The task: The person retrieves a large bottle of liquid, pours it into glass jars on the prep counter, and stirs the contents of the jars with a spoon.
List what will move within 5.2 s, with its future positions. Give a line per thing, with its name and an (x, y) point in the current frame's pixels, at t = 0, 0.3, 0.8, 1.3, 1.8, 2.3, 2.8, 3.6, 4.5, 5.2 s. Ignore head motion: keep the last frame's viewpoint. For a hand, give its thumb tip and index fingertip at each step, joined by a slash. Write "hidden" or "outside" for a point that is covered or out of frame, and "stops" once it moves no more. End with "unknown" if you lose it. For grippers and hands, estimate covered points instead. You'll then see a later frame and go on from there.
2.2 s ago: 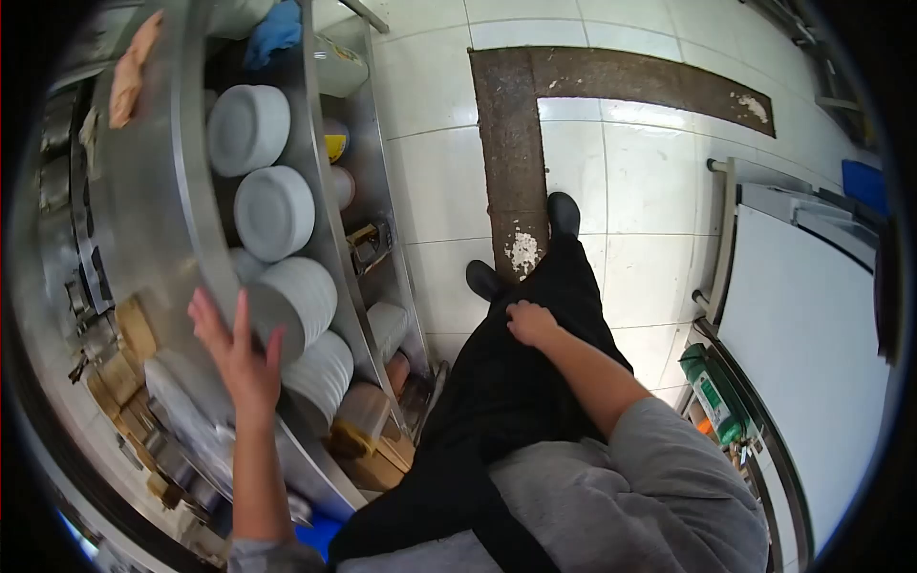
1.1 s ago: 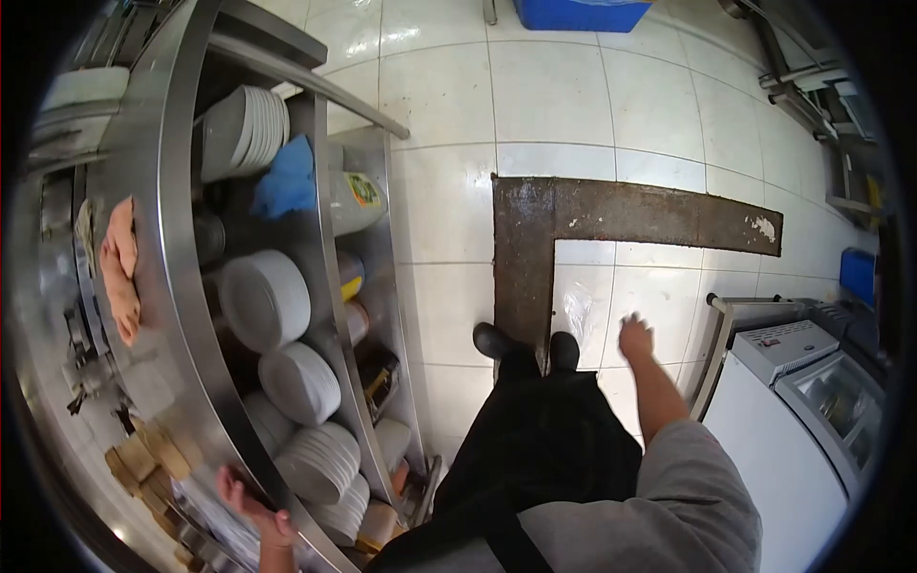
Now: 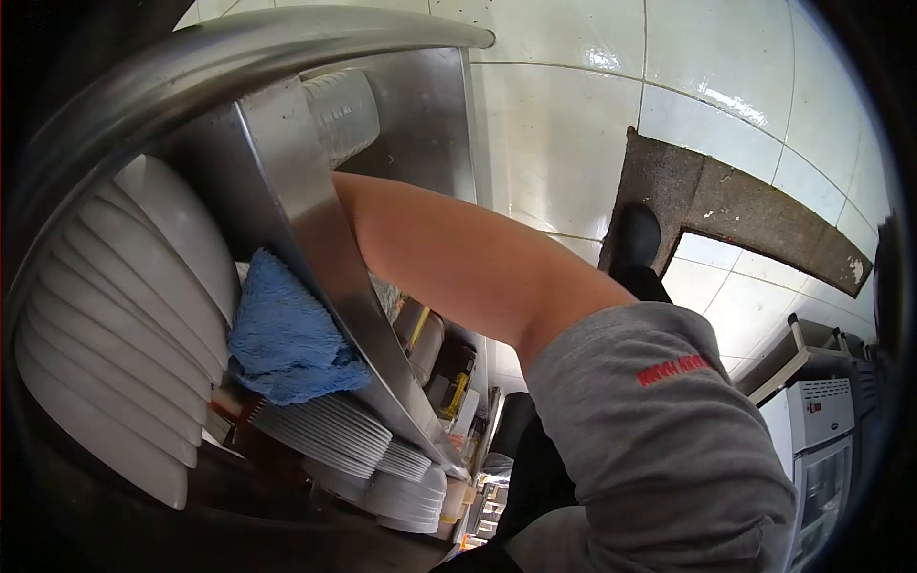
large clear plastic bottle with yellow handle: (338, 115) (348, 125) (295, 119) (550, 228) (748, 453) (622, 511) (593, 509) (596, 548) (561, 546) (568, 549)
yellow bottle cap: hidden hidden (320, 153) (617, 323) (743, 515) (625, 548) (598, 543) outside (557, 566) (565, 566)
right hand: (240, 191)/(223, 143) (282, 216)/(241, 165) (330, 195)/(309, 126) (579, 321)/(619, 277) (717, 516)/(755, 508) (615, 548)/(631, 546) (598, 540)/(598, 541) outside (567, 562)/(561, 565) (569, 563)/(565, 566)

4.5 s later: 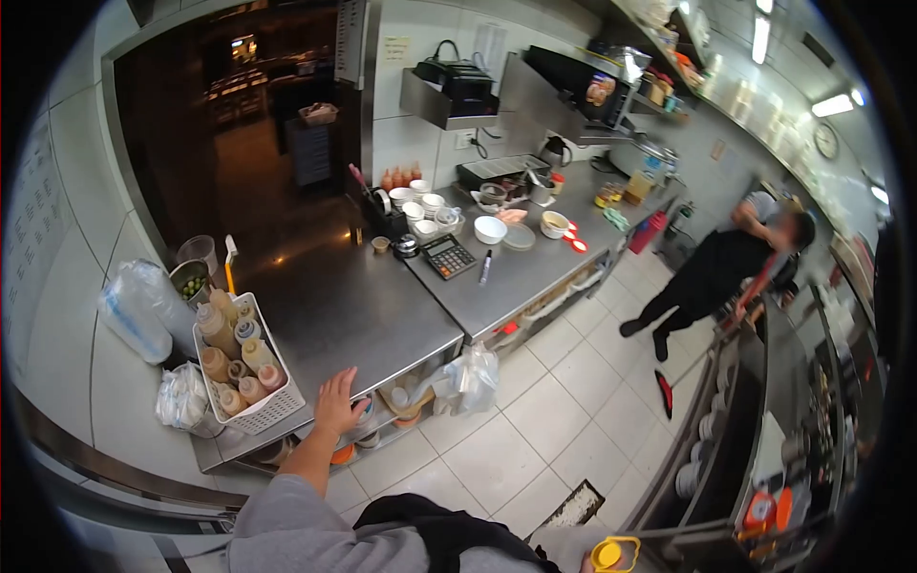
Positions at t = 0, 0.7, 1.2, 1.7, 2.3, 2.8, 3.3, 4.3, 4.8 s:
large clear plastic bottle with yellow handle: (576, 549) (646, 345) (663, 259) (646, 198) (642, 185) (646, 186) (646, 178) (657, 179) (657, 180)
yellow bottle cap: (609, 553) (679, 351) (685, 270) (666, 189) (646, 184) hidden hidden hidden (602, 217)
left hand: (365, 401)/(350, 368) (544, 290)/(534, 263) (559, 280)/(549, 263) (553, 272)/(536, 260) (643, 177)/(641, 169) (655, 175)/(652, 169) (656, 169)/(655, 163) (615, 217)/(613, 212) (628, 210)/(626, 205)
right hand: (587, 535)/(613, 524) (665, 335)/(677, 325) (674, 258)/(682, 247) (659, 188)/(663, 185) (649, 179)/(645, 170) (647, 181)/(643, 174) (644, 175)/(642, 166) (659, 176)/(660, 169) (658, 175)/(661, 169)

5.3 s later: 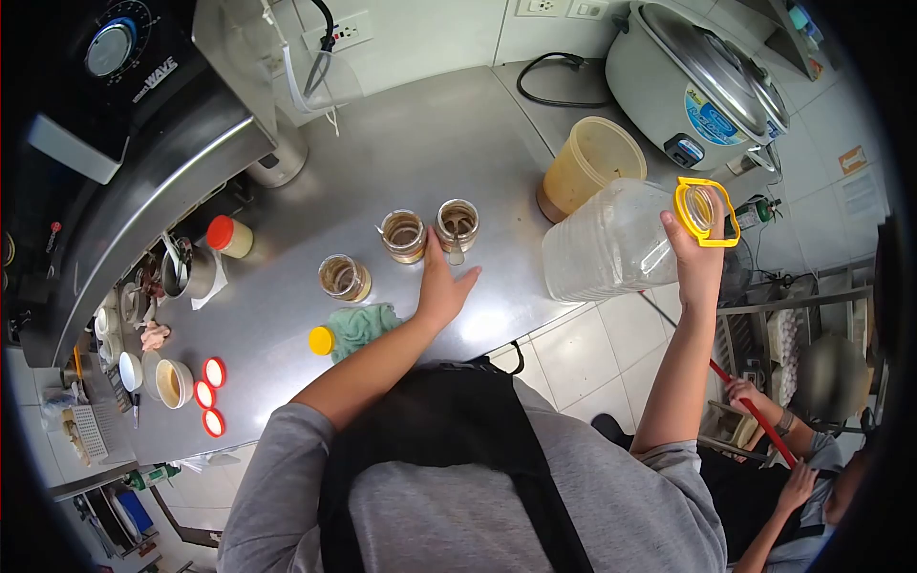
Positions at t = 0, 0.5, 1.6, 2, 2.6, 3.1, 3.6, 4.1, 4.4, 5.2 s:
large clear plastic bottle with yellow handle: (619, 241) (612, 310) (573, 322) (588, 323) (608, 313) (613, 310) (613, 307) (613, 310) (609, 318) (598, 321)
glass jar with yellow label and spoon: (457, 226) (476, 253) (485, 270) stops
left hand: (477, 269)/(429, 226) (488, 277)/(469, 229) (272, 361)/(254, 345) stops
right hand: (666, 210)/(694, 190) (648, 283)/(682, 255) (522, 291)/(528, 248) (525, 295)/(541, 272) (527, 294)/(543, 265) (532, 294)/(548, 261) (533, 295)/(548, 264) (536, 297)/(551, 266) (538, 295)/(551, 267) (527, 298)/(548, 266)

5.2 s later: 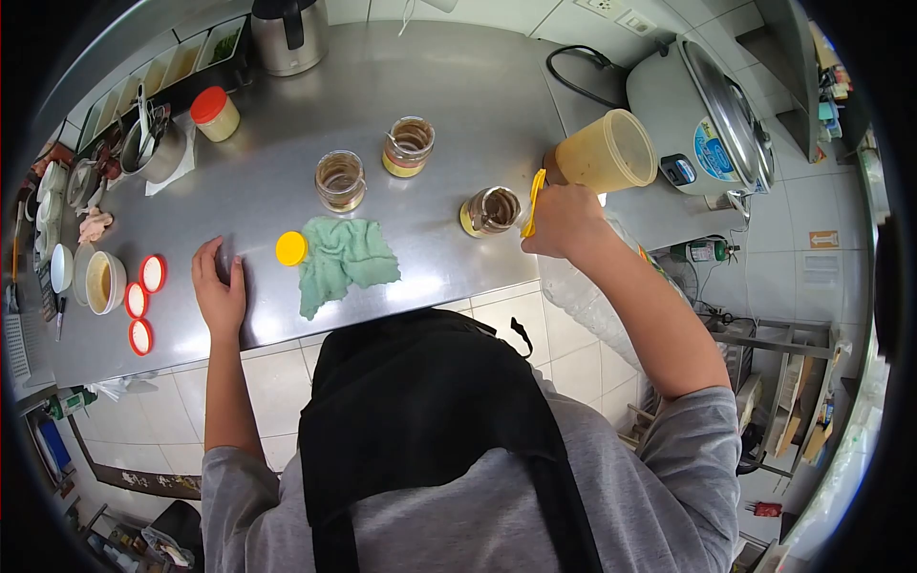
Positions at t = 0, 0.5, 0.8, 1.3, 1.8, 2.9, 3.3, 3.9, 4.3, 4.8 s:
large clear plastic bottle with yellow handle: (595, 284) (596, 285) (585, 287) (587, 301) (589, 331) (615, 330) (618, 333) (599, 336) stops
glass jar with yellow label: (340, 180) (340, 180) (340, 180) (368, 212) (488, 265) stops
left hand: (234, 260)/(220, 239) (234, 257)/(218, 235) (307, 220)/(271, 172) (389, 236)/(362, 185) (487, 290)/(488, 238) stops
right hand: (532, 246)/(556, 221) (531, 246)/(555, 221) (534, 236)/(556, 212) (545, 243)/(567, 210) (538, 301)/(550, 255) (540, 310)/(553, 278) (543, 310)/(556, 282) (530, 308)/(545, 276) stops

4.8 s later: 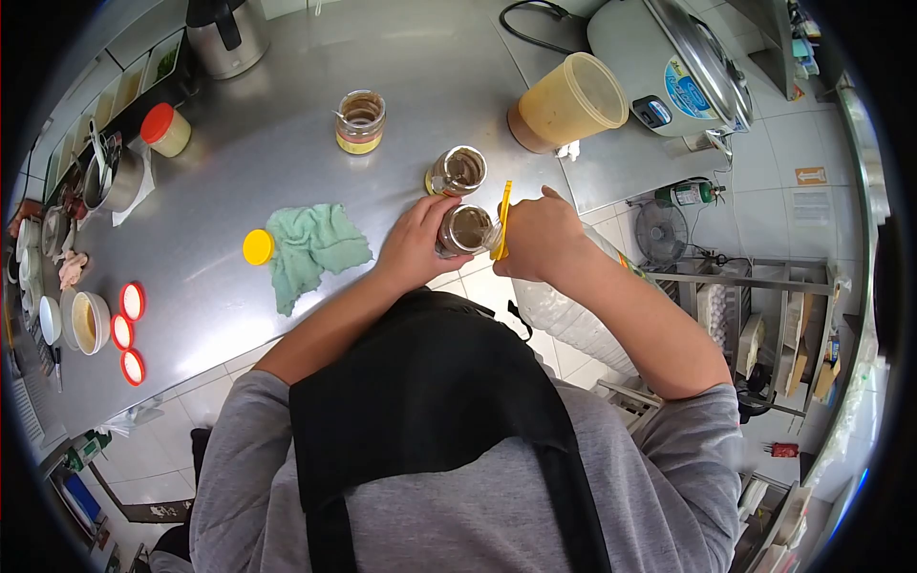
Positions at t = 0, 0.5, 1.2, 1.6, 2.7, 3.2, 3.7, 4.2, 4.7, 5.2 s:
large clear plastic bottle with yellow handle: (580, 289) (581, 286) (648, 298) (629, 280) (594, 241) (600, 243) (593, 249) (587, 251) (589, 253) (536, 277)
glass jar with yellow label: (464, 232) (467, 196) (475, 139) stops
glass jar with yellow label: (360, 122) (360, 122) (360, 122) (406, 162) (442, 203) stops
left hand: (466, 258)/(458, 200) (473, 226)/(463, 169) (403, 151)/(339, 118) (417, 179)/(381, 140) (445, 227)/(434, 174) (445, 226)/(433, 175) (447, 228)/(433, 177) stops
right hand: (504, 268)/(519, 233) (551, 234)/(574, 195) (637, 246)/(655, 209) (591, 236)/(606, 198) (511, 232)/(519, 208) (518, 231)/(526, 208) (503, 238)/(522, 207) (501, 238)/(517, 209) (502, 240)/(513, 211) (498, 240)/(516, 189)

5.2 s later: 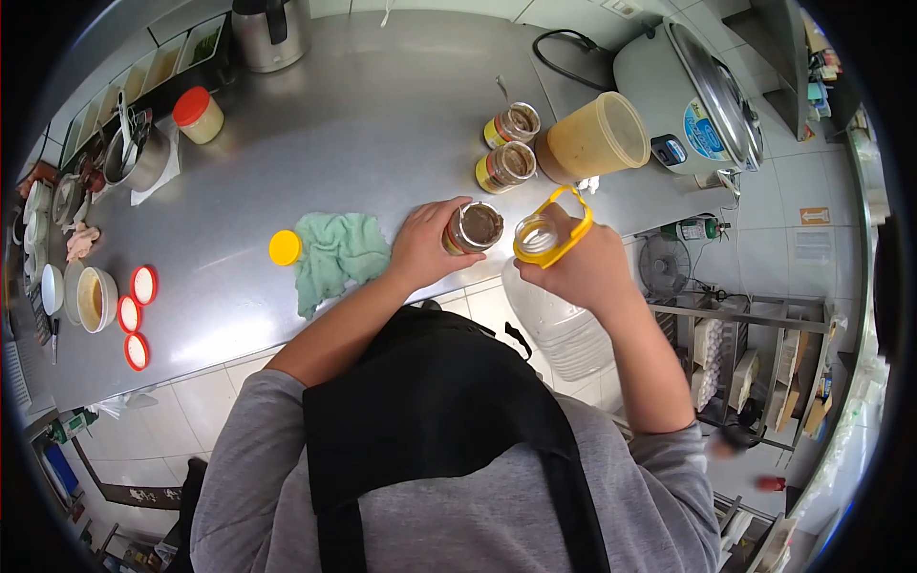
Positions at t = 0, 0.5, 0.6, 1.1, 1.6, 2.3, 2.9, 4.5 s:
large clear plastic bottle with yellow handle: (559, 304) (659, 269) (675, 251) (673, 189) (674, 194) (635, 270) (601, 243) (602, 228)
glass jar with yellow label: (473, 229) (464, 183) (465, 174) (465, 174) (464, 175) (471, 199) (465, 190) (464, 189)
left hand: (478, 256)/(468, 200) (454, 214)/(424, 166) (448, 213)/(424, 166) (451, 214)/(434, 171) (474, 205)/(438, 157) (478, 224)/(455, 175) (468, 216)/(443, 168) (466, 215)/(442, 170)
right hand: (527, 266)/(548, 220) (716, 250)/(728, 243) (729, 236)/(739, 233) (715, 164)/(726, 169) (714, 173)/(724, 169) (613, 215)/(626, 179) (550, 194)/(568, 177) (557, 187)/(567, 169)

